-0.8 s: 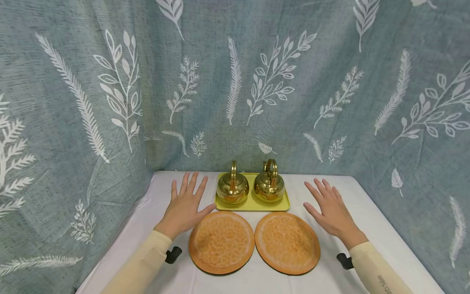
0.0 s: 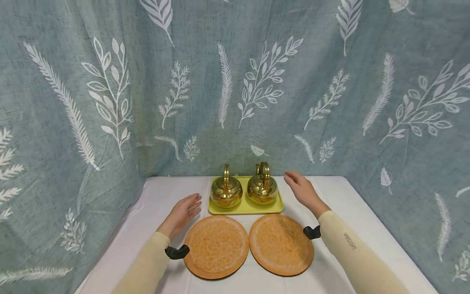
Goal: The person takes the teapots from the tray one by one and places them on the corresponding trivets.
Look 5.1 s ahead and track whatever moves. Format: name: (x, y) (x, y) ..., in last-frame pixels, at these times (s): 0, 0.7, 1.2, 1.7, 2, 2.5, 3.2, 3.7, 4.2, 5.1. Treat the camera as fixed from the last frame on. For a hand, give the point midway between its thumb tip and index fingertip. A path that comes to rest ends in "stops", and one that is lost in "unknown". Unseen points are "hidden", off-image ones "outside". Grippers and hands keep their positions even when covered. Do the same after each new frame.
golden teapot: (262, 188) (262, 188) (262, 188) (262, 188) (263, 188) (262, 188) (266, 187) (269, 188) (269, 190) (275, 199)
right hand: (274, 172) (268, 169) (260, 170) (257, 170) (257, 170) (255, 170) (261, 168) (264, 168) (265, 171) (272, 179)

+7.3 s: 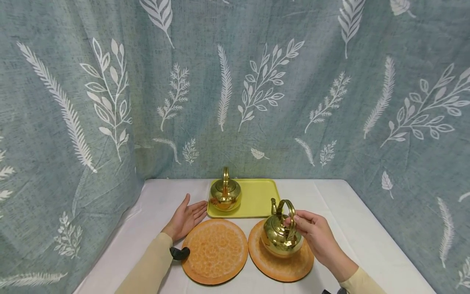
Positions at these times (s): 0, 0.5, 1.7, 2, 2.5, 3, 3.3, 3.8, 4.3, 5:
golden teapot: (282, 234) (282, 235) (271, 234) stops
right hand: (278, 213) (278, 214) (276, 175) (265, 163) (244, 157) (230, 162) (223, 167) (215, 175) stops

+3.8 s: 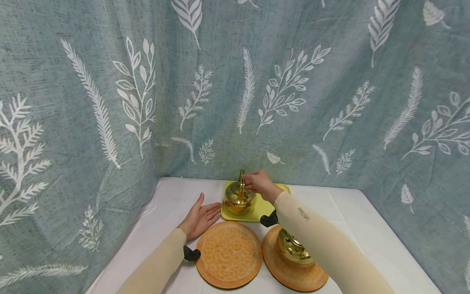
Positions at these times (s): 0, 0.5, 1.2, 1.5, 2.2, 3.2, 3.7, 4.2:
golden teapot: (239, 197) (240, 197) (241, 195) (240, 200) (238, 207) (236, 226) (234, 236) (233, 242)
right hand: (232, 177) (232, 177) (233, 175) (232, 178) (231, 185) (228, 204) (226, 214) (225, 218)

